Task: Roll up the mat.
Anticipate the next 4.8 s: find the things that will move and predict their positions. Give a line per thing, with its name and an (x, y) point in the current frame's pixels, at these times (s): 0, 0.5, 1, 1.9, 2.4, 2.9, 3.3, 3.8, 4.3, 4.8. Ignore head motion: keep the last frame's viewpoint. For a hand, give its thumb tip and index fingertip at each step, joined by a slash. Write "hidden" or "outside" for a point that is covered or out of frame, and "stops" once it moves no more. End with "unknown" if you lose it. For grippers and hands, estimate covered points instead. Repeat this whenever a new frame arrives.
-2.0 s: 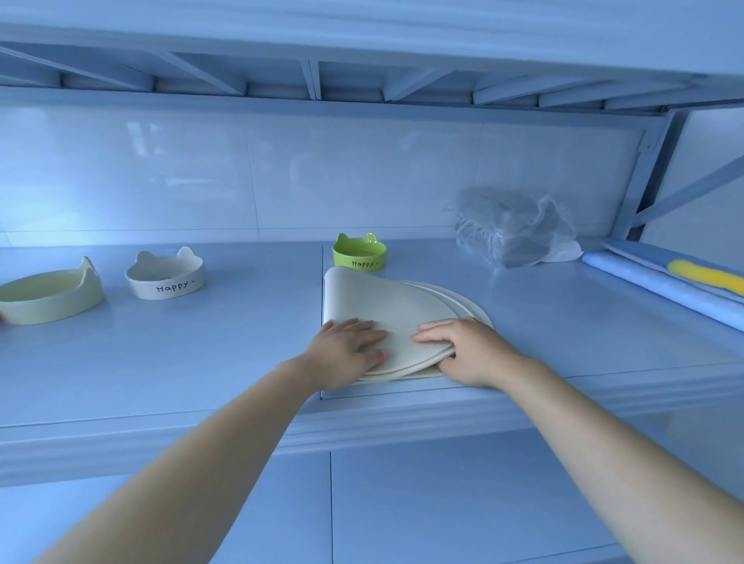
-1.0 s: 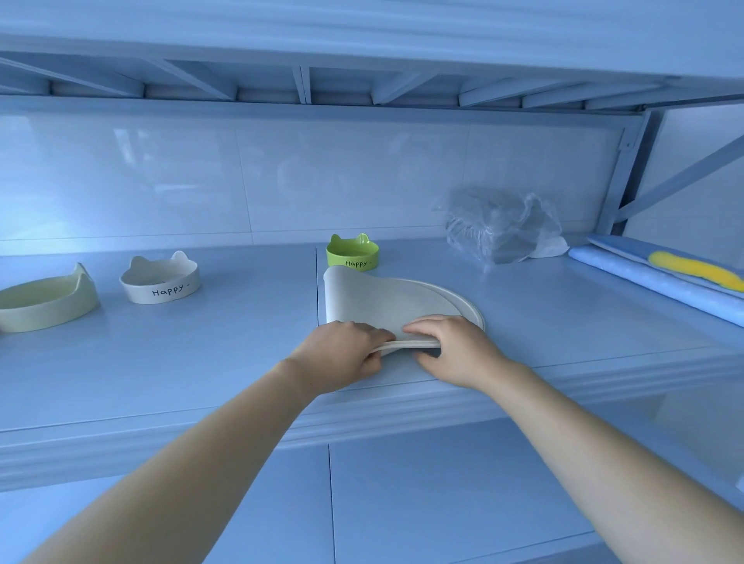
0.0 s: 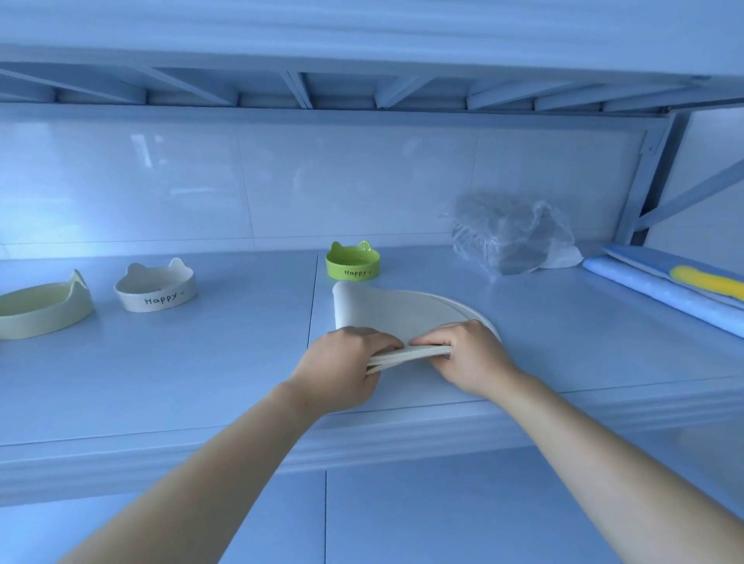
folded cream silicone mat: (405, 322) (413, 328) (429, 348) (426, 343) (449, 297) (439, 317) (443, 314) (450, 303) (439, 281) (431, 280)
left hand: (372, 362)/(401, 345) (371, 387)/(402, 343) (358, 329)/(383, 317) (391, 292)/(399, 253) (399, 250)/(406, 223) (413, 293)/(394, 267) (418, 299)/(393, 272) (422, 291)/(418, 253) (410, 262)/(406, 232) (404, 271)/(399, 260)
right hand: (429, 354)/(410, 349) (468, 358)/(430, 345) (505, 386)/(466, 353) (437, 326)/(429, 305) (463, 285)/(452, 260) (437, 306)/(426, 290) (444, 309)/(432, 301) (444, 319)/(430, 301) (446, 283)/(440, 266) (442, 281)/(432, 273)

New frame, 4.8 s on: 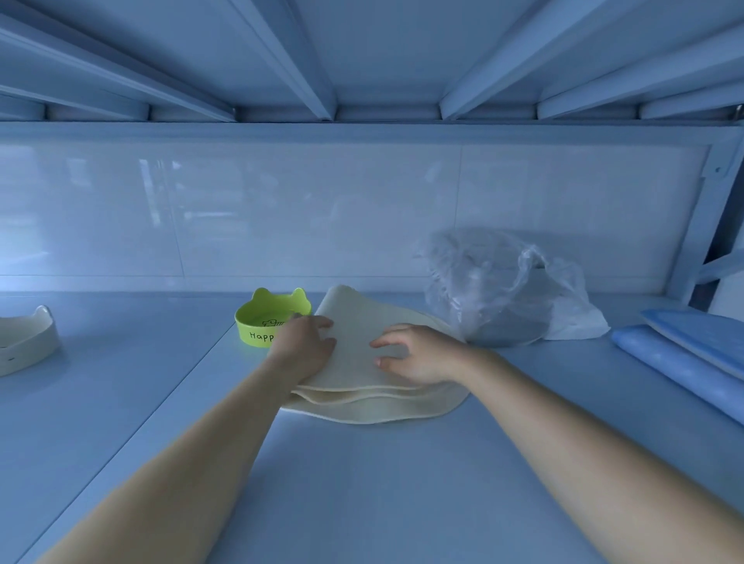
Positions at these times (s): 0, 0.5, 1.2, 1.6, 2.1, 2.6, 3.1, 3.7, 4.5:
folded cream silicone mat: (366, 354) (372, 354) (376, 336) (374, 332) (366, 324) (363, 325) (369, 324) (374, 322) (368, 334)
left hand: (331, 338)/(331, 319) (371, 425)/(376, 365) (380, 391)/(391, 369) (348, 382)/(384, 355) (333, 368)/(372, 337) (331, 365)/(361, 351) (338, 368)/(371, 354) (362, 339)/(366, 342) (377, 366)/(389, 367)
right hand: (373, 361)/(369, 343) (385, 411)/(377, 369) (410, 377)/(409, 378) (418, 375)/(388, 368) (422, 344)/(387, 347) (420, 364)/(396, 353) (422, 367)/(397, 327) (414, 347)/(415, 359) (418, 365)/(410, 377)

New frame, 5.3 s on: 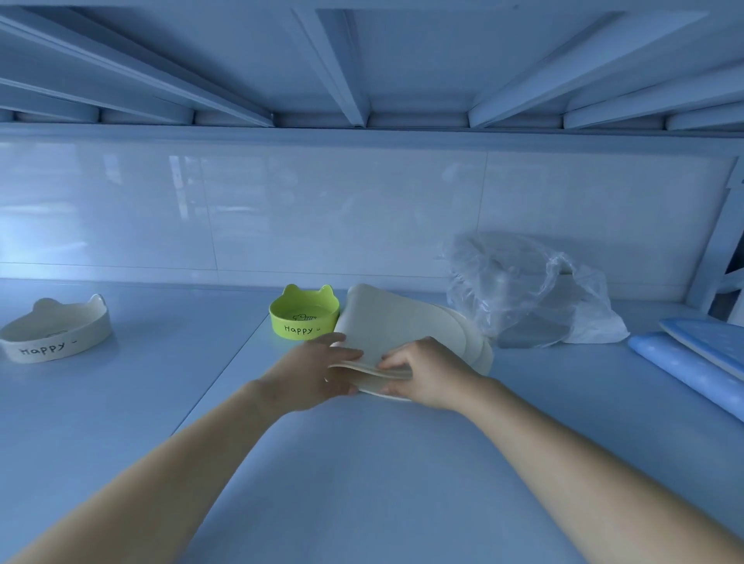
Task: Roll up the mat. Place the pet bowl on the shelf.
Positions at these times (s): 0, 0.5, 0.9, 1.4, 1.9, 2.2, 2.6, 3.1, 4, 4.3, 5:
lime green Happy pet bowl: (305, 314) (305, 314) (305, 314) (305, 314) (305, 314) (305, 314) (303, 312) (247, 326) (228, 346) (271, 347) (565, 372)
white Happy pet bowl: (56, 330) (56, 330) (56, 330) (56, 330) (56, 330) (56, 330) (56, 330) (81, 324) (137, 332) (204, 307) (450, 344)
left hand: (357, 386)/(362, 351) (354, 385)/(359, 359) (355, 381)/(360, 360) (351, 384)/(357, 357) (298, 340)/(301, 330) (234, 338)/(242, 330) (140, 343)/(155, 333) (57, 342)/(77, 314) (91, 350)/(106, 340) (146, 359)/(159, 333) (456, 398)/(476, 372)
right hand: (380, 389)/(374, 374) (397, 373)/(406, 380) (383, 398)/(385, 368) (386, 389)/(384, 373) (348, 347)/(346, 331) (286, 339)/(281, 323) (283, 343)/(286, 330) (223, 344)/(216, 337) (203, 369)/(207, 362) (244, 373)/(250, 355) (565, 410)/(563, 385)

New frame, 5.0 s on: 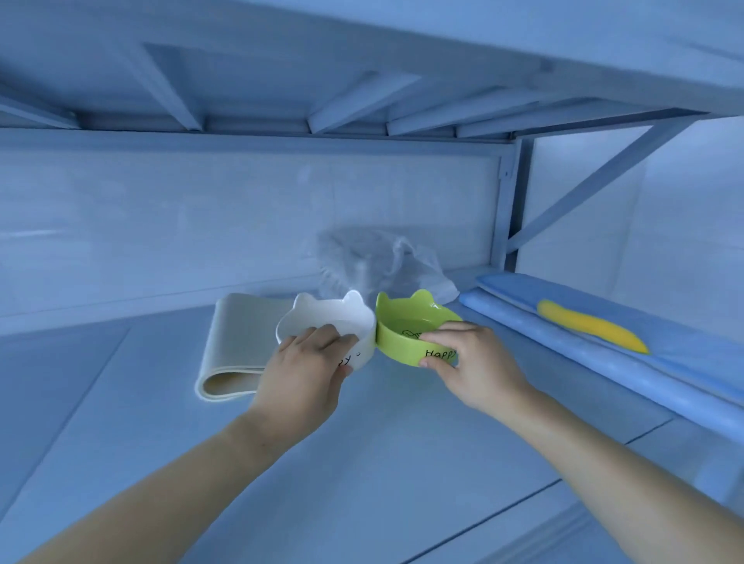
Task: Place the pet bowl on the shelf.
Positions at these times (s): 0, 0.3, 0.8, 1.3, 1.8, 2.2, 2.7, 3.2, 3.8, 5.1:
folded cream silicone mat: (253, 344) (253, 344) (253, 344) (253, 344) (253, 344) (253, 344) (253, 344) (283, 335) (283, 335) (287, 328)
lime green Happy pet bowl: (417, 330) (457, 332) (458, 324) (461, 325) (463, 323) stops
white Happy pet bowl: (327, 331) (383, 344) (391, 338) (391, 339) (394, 336) (395, 338) (403, 338) stops
left hand: (338, 375)/(351, 348) (412, 363)/(416, 340) (422, 357)/(427, 337) (407, 365)/(415, 349) (424, 356)/(427, 337) (411, 364)/(419, 333) (305, 376)/(312, 342) (246, 393)/(271, 354) (237, 394)/(265, 352) (209, 373)/(255, 338)
right hand: (420, 358)/(416, 339) (464, 352)/(459, 336) (470, 343)/(462, 329) (475, 341)/(463, 329) (474, 341)/(464, 330) (461, 345)/(451, 325) (351, 352)/(340, 340) (273, 388)/(275, 359) (279, 365)/(301, 366) (300, 346)/(283, 352)

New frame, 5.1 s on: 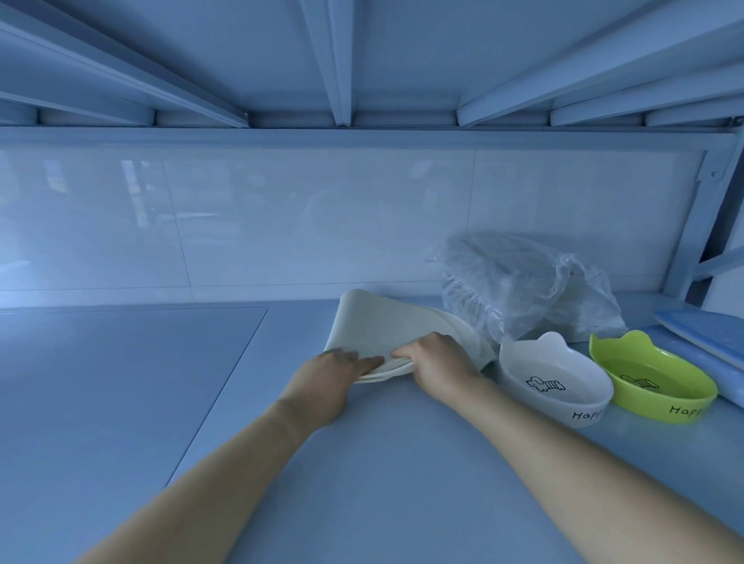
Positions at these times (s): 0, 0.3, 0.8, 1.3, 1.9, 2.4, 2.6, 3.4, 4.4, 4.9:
folded cream silicone mat: (401, 333) (399, 328) (402, 335) (405, 338) (375, 342) stops
pale green Enjoy pet bowl: hidden hidden hidden outside outside outside outside outside outside (262, 405)
pink Enjoy pet bowl: hidden hidden hidden hidden outside outside outside outside outside (90, 412)
left hand: (334, 376)/(380, 347) (335, 369)/(379, 339) (386, 388)/(384, 360) (380, 404)/(377, 362) (133, 467)/(150, 442) outside outside outside outside (111, 471)/(123, 436)
right hand: (427, 366)/(407, 368) (425, 353)/(392, 351) (413, 376)/(405, 371) (406, 405)/(405, 405) (166, 472)/(164, 453) outside outside outside outside (234, 464)/(257, 455)

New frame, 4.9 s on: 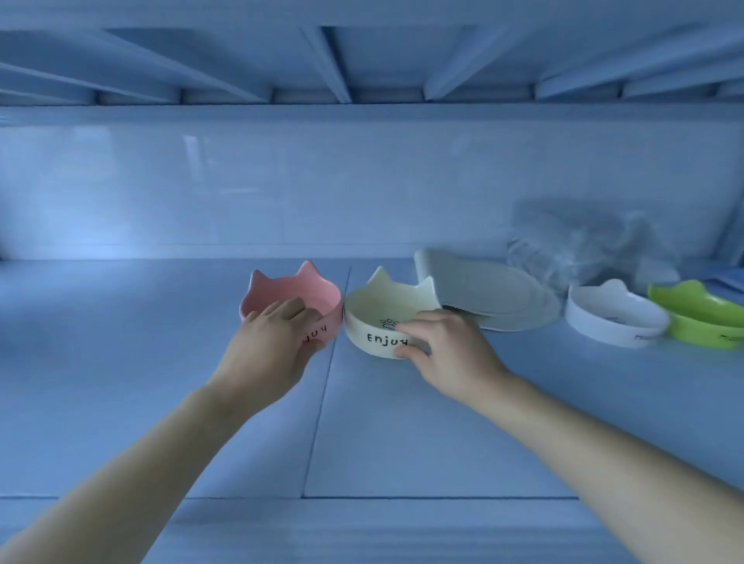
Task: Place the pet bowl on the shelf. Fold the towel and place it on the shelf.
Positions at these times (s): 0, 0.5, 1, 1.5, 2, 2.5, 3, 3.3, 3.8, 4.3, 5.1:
pale green Enjoy pet bowl: (393, 316) (636, 323) (743, 334) (737, 299) (720, 296) (720, 294) (724, 292) (730, 293) (733, 294) (733, 294) hidden
pink Enjoy pet bowl: (292, 307) (531, 312) (651, 344) (661, 298) (632, 293) (631, 291) (625, 291) (629, 290) (639, 292) (639, 292) hidden
left hand: (312, 343)/(314, 324) (572, 352)/(559, 330) (692, 381)/(697, 348) (700, 322)/(695, 303) (664, 313)/(658, 298) (670, 320)/(656, 295) (661, 327)/(653, 294) (663, 331)/(658, 290) (626, 320)/(612, 286) (487, 335)/(476, 315) outside
right hand: (395, 343)/(407, 340) (678, 360)/(686, 352) outside outside outside/(737, 305) (717, 317)/(707, 297) (725, 312)/(709, 296) (715, 320)/(704, 293) (654, 316)/(634, 290) (508, 341)/(488, 316) outside

